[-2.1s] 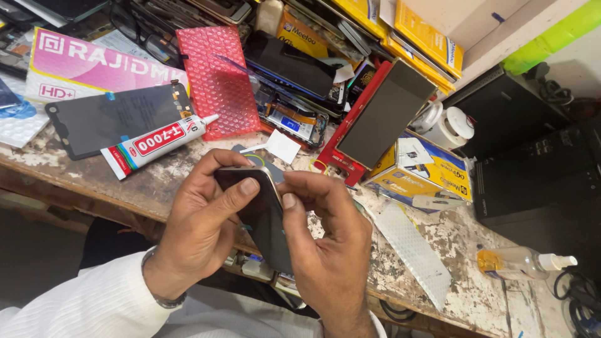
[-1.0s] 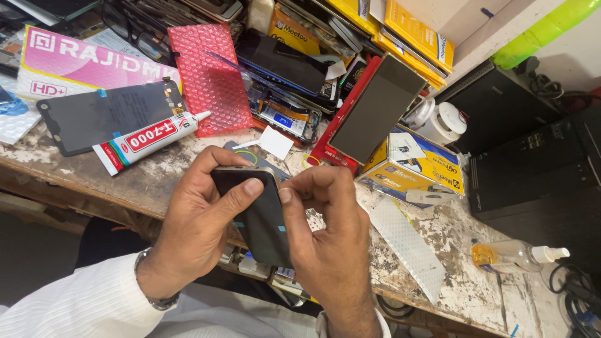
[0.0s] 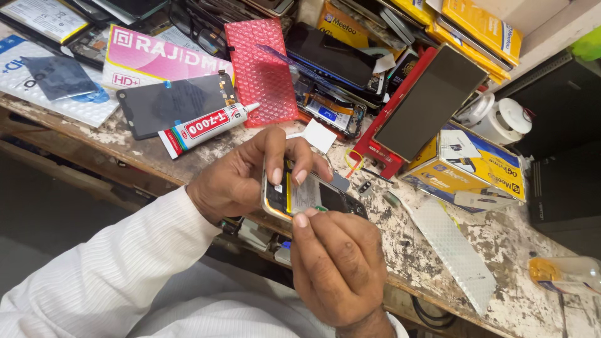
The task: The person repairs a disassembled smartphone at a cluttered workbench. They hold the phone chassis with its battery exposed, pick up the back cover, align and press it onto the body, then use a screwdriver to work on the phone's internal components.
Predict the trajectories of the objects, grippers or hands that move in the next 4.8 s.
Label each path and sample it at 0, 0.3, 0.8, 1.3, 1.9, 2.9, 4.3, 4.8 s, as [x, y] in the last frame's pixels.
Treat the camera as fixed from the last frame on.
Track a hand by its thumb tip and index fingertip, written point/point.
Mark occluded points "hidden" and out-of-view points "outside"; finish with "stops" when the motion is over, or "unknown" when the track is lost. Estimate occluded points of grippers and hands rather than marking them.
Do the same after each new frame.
smartphone with exposed battery: [312, 198] [311, 200] [308, 199] [301, 206] [298, 204] [308, 201] [306, 206] [312, 220]
left hand: [272, 202]/[263, 180] [273, 198]/[256, 182] [274, 199]/[257, 179] [273, 224]/[254, 212] [271, 218]/[254, 210] [311, 174]/[307, 146] [309, 179]/[301, 156] [317, 192]/[313, 169]
right hand: [300, 224]/[299, 217] [294, 226]/[286, 222] [290, 225]/[284, 223] [270, 245]/[285, 234] [269, 243]/[281, 240] [344, 200]/[358, 182] [341, 189]/[359, 178] [349, 184]/[370, 183]

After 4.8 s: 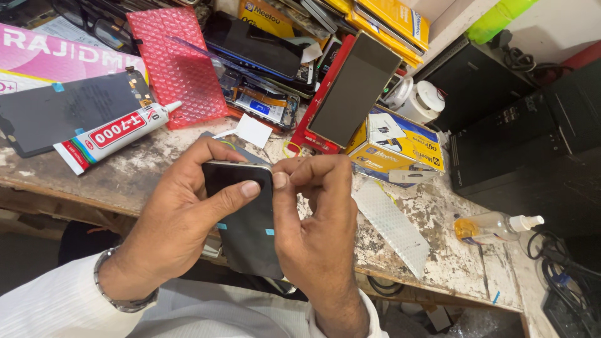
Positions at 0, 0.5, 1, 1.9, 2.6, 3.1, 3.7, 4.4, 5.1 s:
smartphone with exposed battery: [246, 218] [247, 215] [237, 212] [233, 199] [239, 193] [222, 196] [235, 183] [233, 190] [226, 188]
left hand: [250, 188]/[244, 165] [253, 193]/[250, 169] [242, 195]/[245, 177] [234, 184]/[242, 164] [219, 182]/[230, 148] [216, 183]/[226, 165] [177, 168]/[182, 158] [212, 192]/[217, 171] [203, 185]/[210, 159]
right hand: [279, 176]/[299, 173] [270, 193]/[282, 172] [262, 193]/[273, 181] [249, 193]/[261, 178] [251, 192]/[260, 173] [236, 191]/[240, 177] [266, 209]/[277, 188] [253, 205]/[270, 181] [245, 194]/[256, 175]

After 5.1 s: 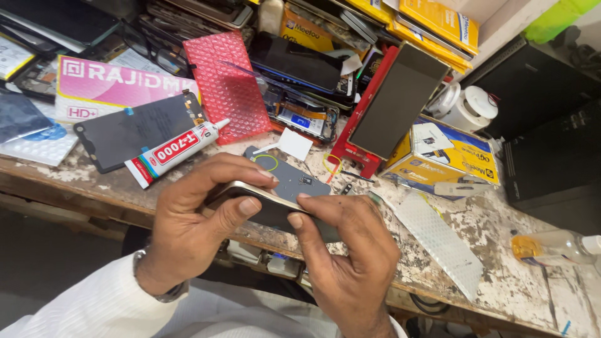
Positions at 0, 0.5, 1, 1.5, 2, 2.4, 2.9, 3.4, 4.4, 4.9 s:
smartphone with exposed battery: [277, 209] [269, 214] [282, 208] [283, 209] [297, 223] [292, 212] [312, 225] [311, 245] [297, 196] [292, 180]
left hand: [255, 205]/[261, 180] [263, 209]/[274, 193] [224, 202]/[274, 147] [240, 199]/[258, 194] [253, 217]/[276, 218] [243, 218]/[262, 197] [265, 250]/[274, 219] [254, 264]/[268, 249] [266, 217]/[276, 210] unknown
right hand: [294, 214]/[306, 196] [281, 209]/[290, 201] [292, 216]/[300, 205] [305, 245]/[326, 225] [373, 208]/[375, 199] [380, 194]/[372, 164] [368, 191]/[356, 189] [384, 206]/[366, 206] [326, 159]/[315, 156] outside

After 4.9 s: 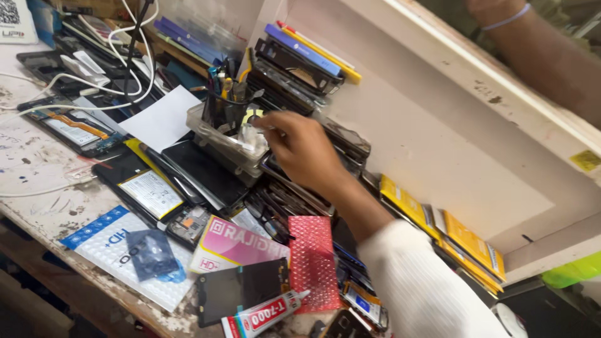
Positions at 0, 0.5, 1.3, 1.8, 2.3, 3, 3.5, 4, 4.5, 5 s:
right hand: [269, 132]/[258, 122] [224, 85]/[229, 83] [226, 93]/[227, 82] [235, 73]/[237, 79] unknown

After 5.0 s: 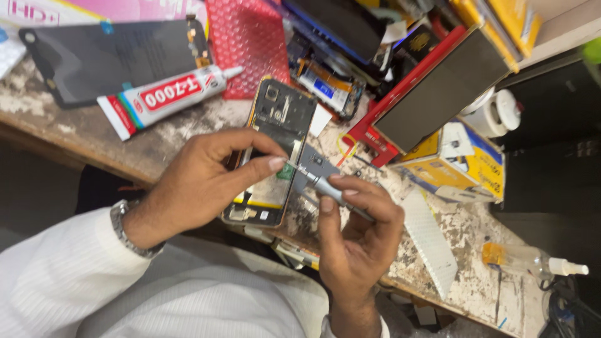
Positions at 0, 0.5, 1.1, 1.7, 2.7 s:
smartphone with exposed battery: [269, 155] [272, 153] [272, 154] [271, 152] [265, 135]
silver precision screwdriver: [332, 191] [329, 190] [324, 185] [322, 187] [353, 198]
left hand: [277, 165]/[281, 162] [278, 166]/[281, 162] [274, 159]/[284, 158] [271, 157]/[282, 157] [269, 169]/[280, 129]
right hand: [327, 202]/[355, 195] [327, 199]/[354, 195] [323, 195]/[349, 191] [320, 196]/[345, 192] [346, 206]/[370, 203]

